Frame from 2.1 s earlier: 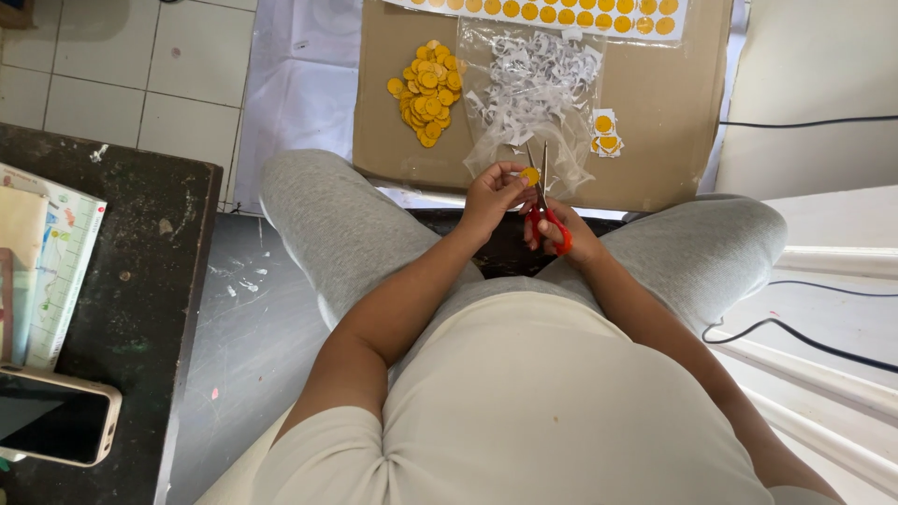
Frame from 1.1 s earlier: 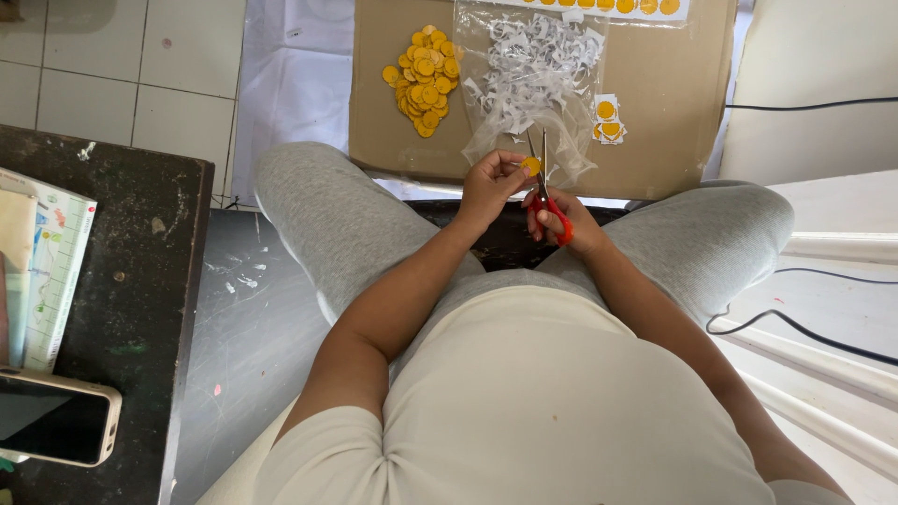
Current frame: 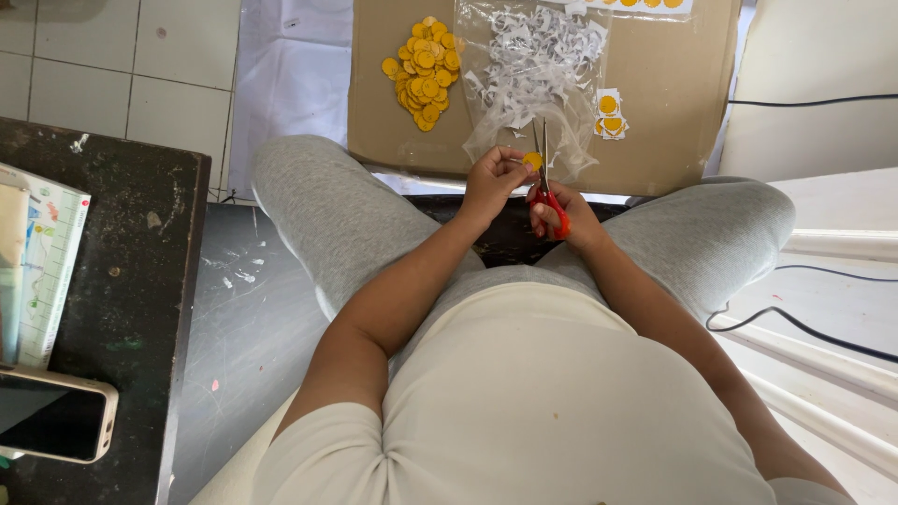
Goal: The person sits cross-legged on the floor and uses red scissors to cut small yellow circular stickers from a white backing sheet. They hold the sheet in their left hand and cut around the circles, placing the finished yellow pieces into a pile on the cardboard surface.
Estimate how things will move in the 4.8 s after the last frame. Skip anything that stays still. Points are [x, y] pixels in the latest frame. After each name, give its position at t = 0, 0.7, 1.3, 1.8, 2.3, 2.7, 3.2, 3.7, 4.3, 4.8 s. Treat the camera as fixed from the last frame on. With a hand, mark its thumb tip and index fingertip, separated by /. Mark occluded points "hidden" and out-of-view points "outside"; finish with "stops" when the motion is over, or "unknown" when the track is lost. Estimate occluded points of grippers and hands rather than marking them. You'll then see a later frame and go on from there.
round yellow sticker: [532, 161] [529, 159] [532, 158] [533, 156] [528, 154] [526, 155] [530, 154] [476, 125] hidden hidden
left hand: [529, 166]/[525, 157] [521, 159]/[525, 145] [524, 161]/[525, 147] [526, 159]/[526, 149] [518, 152]/[524, 139] [517, 152]/[523, 140] [522, 154]/[525, 141] [472, 134]/[468, 115] [390, 103]/[366, 86] [435, 128]/[444, 115]
right hand: [532, 206]/[528, 199] [533, 210]/[527, 201] [533, 209]/[530, 199] [533, 204]/[531, 198] [532, 209]/[529, 202] [530, 212]/[528, 203] [531, 207]/[531, 199] [537, 197]/[540, 190] [535, 200]/[540, 190] [532, 207]/[544, 171]

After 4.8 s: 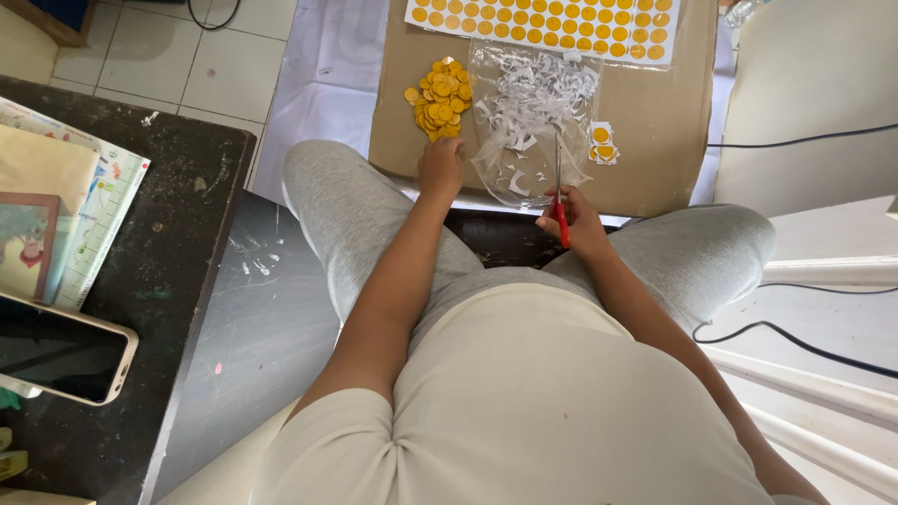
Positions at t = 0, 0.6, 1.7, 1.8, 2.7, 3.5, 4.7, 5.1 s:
red-handled scissors: [560, 205] [603, 177] [602, 121] [600, 123] [613, 143] [616, 144] [635, 145] [619, 168]
yellow sticker on white backing: [600, 135] [600, 135] hidden hidden hidden hidden hidden [604, 162]
left hand: [453, 153]/[462, 143] [435, 137]/[440, 123] [486, 149]/[472, 127] [486, 149]/[473, 128] [484, 148]/[470, 126] [482, 155]/[469, 134] [497, 157]/[441, 120] [535, 187]/[536, 182]
right hand: [535, 222]/[548, 193] [570, 188]/[599, 173] [593, 142]/[612, 120] [594, 146]/[612, 122] [610, 173]/[622, 143] [600, 163]/[625, 138] [611, 159]/[633, 139] [593, 177]/[618, 158]

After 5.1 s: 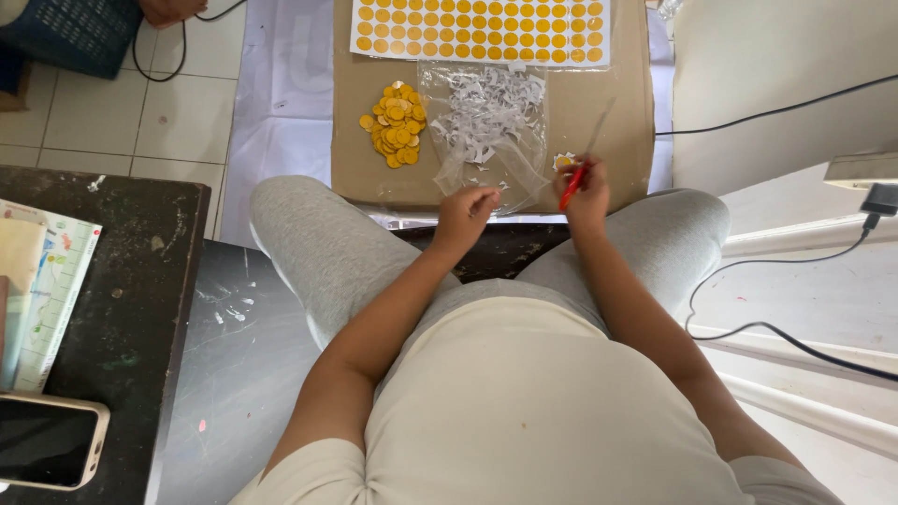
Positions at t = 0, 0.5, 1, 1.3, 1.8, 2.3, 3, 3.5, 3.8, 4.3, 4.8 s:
red-handled scissors: [581, 167] [506, 222] [522, 210] [569, 179] [622, 175] [641, 177] [529, 214] [514, 233] stops
yellow sticker on white backing: [564, 164] [529, 191] [495, 217] [541, 187] [592, 169] [612, 169] [503, 220] [470, 200] [470, 193] [476, 196] [479, 199]
yellow sticker on white backing: hidden hidden [490, 214] [485, 208] [544, 231] [566, 161] stops
left hand: [500, 198]/[501, 193] [500, 217]/[504, 217] [497, 215]/[497, 216] [481, 204]/[488, 204] [543, 227]/[551, 217] [558, 146]/[551, 124] [504, 223]/[500, 221] [465, 203]/[461, 186] [465, 197]/[457, 190] [470, 199]/[463, 180] [478, 202]/[464, 181]
right hand: [558, 179]/[578, 157] [499, 228]/[506, 198] [503, 223]/[517, 197] [544, 189]/[561, 174] [596, 172]/[614, 168] [618, 171]/[635, 170] [507, 227]/[522, 201] [496, 245]/[500, 235] stops

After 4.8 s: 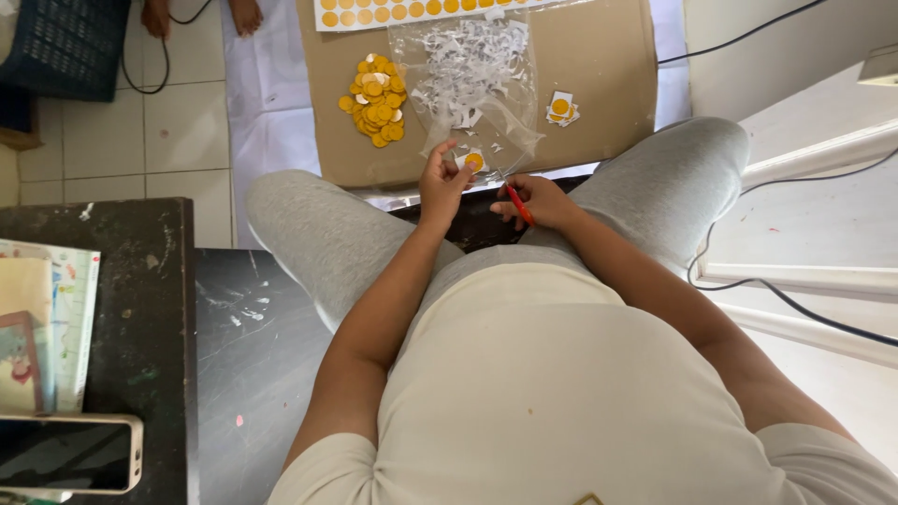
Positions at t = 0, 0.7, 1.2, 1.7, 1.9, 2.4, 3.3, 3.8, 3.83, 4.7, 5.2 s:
left hand: [471, 165]/[455, 145] [465, 159]/[461, 149] [462, 163]/[459, 153] [466, 162]/[461, 148] [468, 160]/[456, 143] [466, 162]/[460, 146] [475, 168]/[473, 150] stops

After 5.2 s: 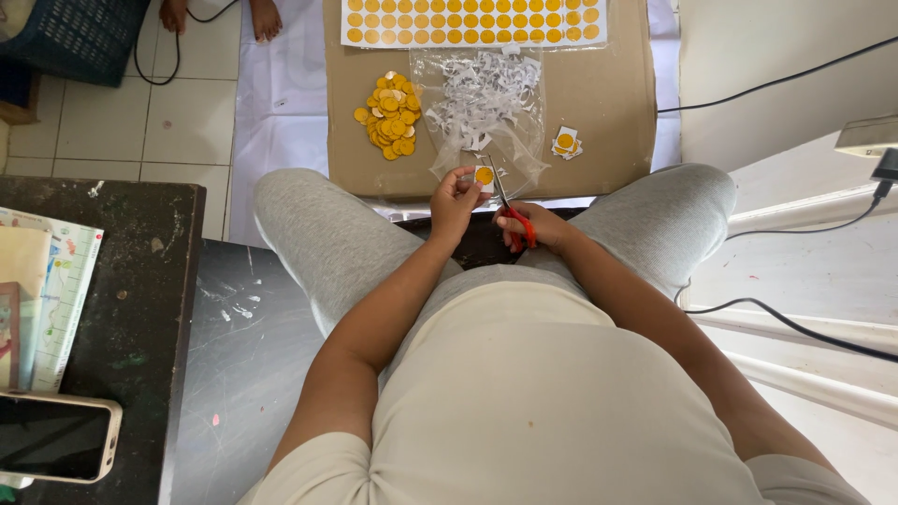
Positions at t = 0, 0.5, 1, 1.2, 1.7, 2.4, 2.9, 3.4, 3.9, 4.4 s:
right hand: [496, 217]/[496, 220] [498, 219]/[495, 221] [501, 216]/[495, 220] [501, 215]/[496, 217] [500, 211]/[496, 215] [502, 211]/[498, 214] [504, 208]/[498, 211] [506, 206]/[498, 209] stops

